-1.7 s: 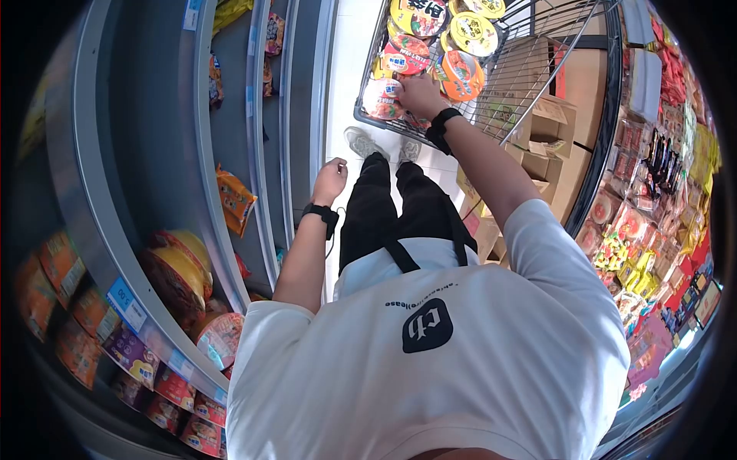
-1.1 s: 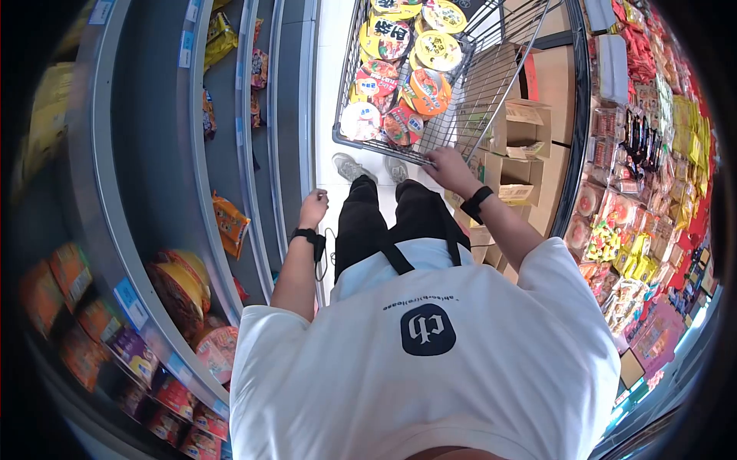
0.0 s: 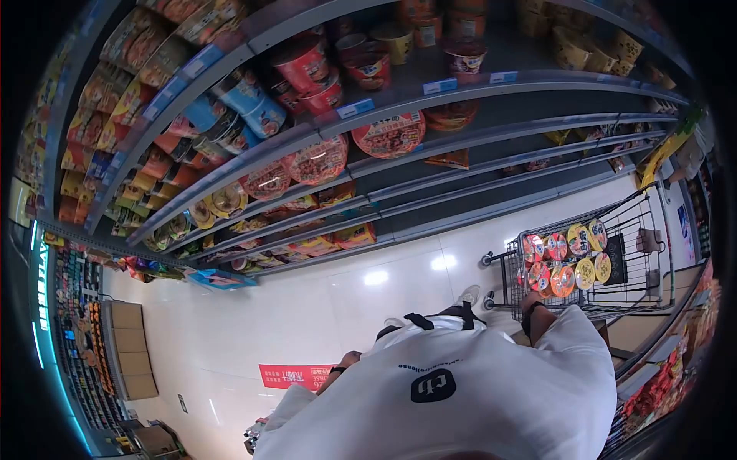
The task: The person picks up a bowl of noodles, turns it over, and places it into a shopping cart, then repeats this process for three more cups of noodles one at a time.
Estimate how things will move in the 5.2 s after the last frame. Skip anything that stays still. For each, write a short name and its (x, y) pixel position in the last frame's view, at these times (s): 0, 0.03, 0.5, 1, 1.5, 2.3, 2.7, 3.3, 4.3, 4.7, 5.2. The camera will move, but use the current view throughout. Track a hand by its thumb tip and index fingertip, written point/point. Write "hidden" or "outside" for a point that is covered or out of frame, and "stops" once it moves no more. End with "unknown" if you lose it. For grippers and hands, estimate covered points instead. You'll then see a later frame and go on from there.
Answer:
red mini instant noodle cup: (368, 69) (368, 69) (368, 69) (368, 69) (368, 69) (368, 69) (370, 69) (378, 61) (381, 126) (378, 132) (380, 136)
metal wire shopping cart: (582, 260) (582, 258) (571, 270) (563, 269) (566, 260) (562, 234) stops
left hand: (364, 348)/(363, 355) (363, 350)/(362, 356) (323, 345)/(326, 349) (350, 333)/(353, 338) (369, 317)/(371, 319) (354, 161)/(355, 151) (374, 84)/(353, 80) (383, 77)/(340, 54) (357, 131)/(368, 124) (360, 134)/(361, 125) (356, 135)/(366, 131)
right hand: (521, 302)/(523, 301) (519, 303)/(522, 303) (502, 318)/(507, 317) (496, 316)/(500, 314) (499, 308)/(503, 306) (425, 145)/(418, 139) (391, 62)/(399, 64) (375, 64)/(404, 39) (398, 116)/(391, 106) (386, 128)/(398, 106) (387, 133)/(393, 113)

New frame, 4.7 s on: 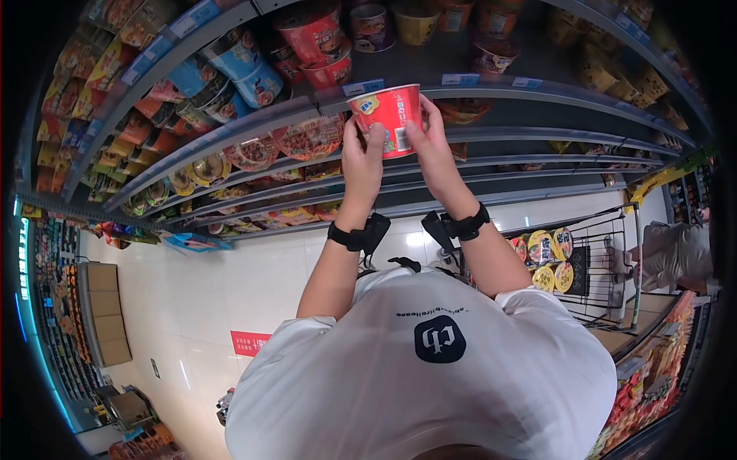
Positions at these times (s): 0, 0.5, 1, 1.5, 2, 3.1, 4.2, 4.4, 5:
red mini instant noodle cup: (388, 121) (389, 126) (394, 125) (391, 129) (390, 130) (370, 138) (389, 175) (395, 180) (315, 209)
left hand: (371, 124)/(370, 111) (366, 125)/(375, 118) (376, 128)/(371, 115) (361, 131)/(361, 118) (405, 167)/(363, 114) (340, 139)/(352, 129) (373, 167)/(359, 164) (384, 178)/(362, 163) (274, 213)/(301, 196)
right hand: (403, 125)/(416, 98) (402, 129)/(409, 104) (402, 135)/(416, 107) (408, 139)/(412, 114) (400, 169)/(419, 108) (407, 141)/(408, 108) (412, 165)/(399, 169) (407, 168)/(407, 158) (318, 245)/(294, 198)

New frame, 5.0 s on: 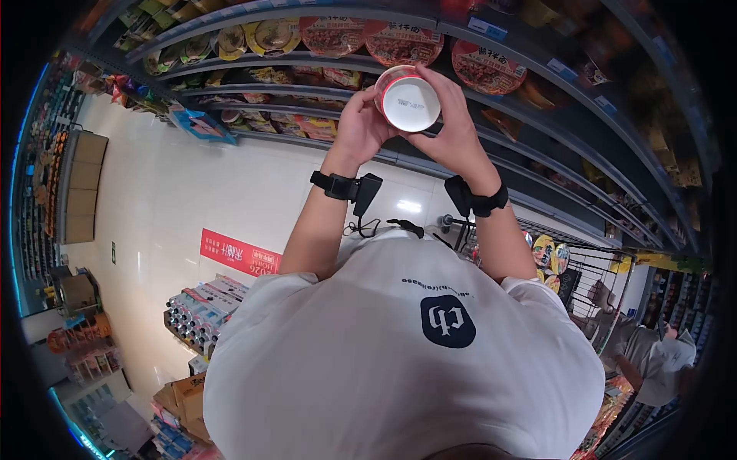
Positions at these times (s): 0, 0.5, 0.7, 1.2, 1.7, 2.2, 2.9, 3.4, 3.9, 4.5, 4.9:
red mini instant noodle cup: (408, 100) (374, 116) (377, 116) (416, 103) (464, 99) (465, 98) (461, 96) (464, 88) (459, 92) (458, 96) (456, 100)
left hand: (370, 81)/(402, 81) (345, 95)/(375, 98) (350, 95)/(380, 97) (406, 97)/(393, 91) (480, 127)/(437, 71) (483, 129)/(442, 84) (464, 129)/(440, 76) (463, 123)/(442, 63) (461, 125)/(441, 68) (460, 131)/(437, 74) (459, 137)/(435, 81)
right hand: (413, 128)/(427, 67) (385, 145)/(376, 85) (390, 145)/(382, 85) (414, 137)/(440, 83) (458, 136)/(472, 90) (492, 131)/(485, 90) (471, 123)/(478, 83) (458, 119)/(486, 68) (463, 127)/(482, 69) (459, 124)/(483, 70) (459, 132)/(482, 75)

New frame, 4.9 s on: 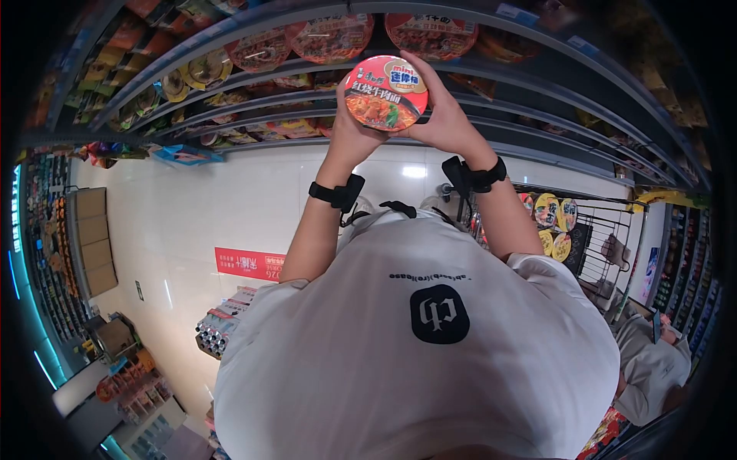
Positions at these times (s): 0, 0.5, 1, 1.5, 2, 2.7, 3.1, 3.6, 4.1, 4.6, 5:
red mini instant noodle cup: (385, 93) (381, 96) (380, 97) (387, 121) (416, 141) (461, 198) (500, 236) (502, 261) (489, 254) (480, 245) (484, 247)
left hand: (402, 130)/(358, 76) (401, 129)/(352, 78) (397, 126)/(347, 78) (398, 137)/(373, 103) (413, 169)/(409, 127) (448, 214)/(462, 183) (482, 243)/(500, 219) (485, 267)/(495, 247) (489, 261)/(481, 249) (481, 255)/(469, 242) (469, 241)/(471, 238)
right hand: (392, 132)/(404, 56) (390, 136)/(404, 56) (387, 140)/(401, 56) (383, 126)/(402, 92) (406, 158)/(434, 120) (449, 213)/(479, 181) (485, 242)/(519, 229) (488, 262)/(517, 258) (486, 256)/(499, 251) (480, 252)/(484, 249) (478, 250)/(473, 253)

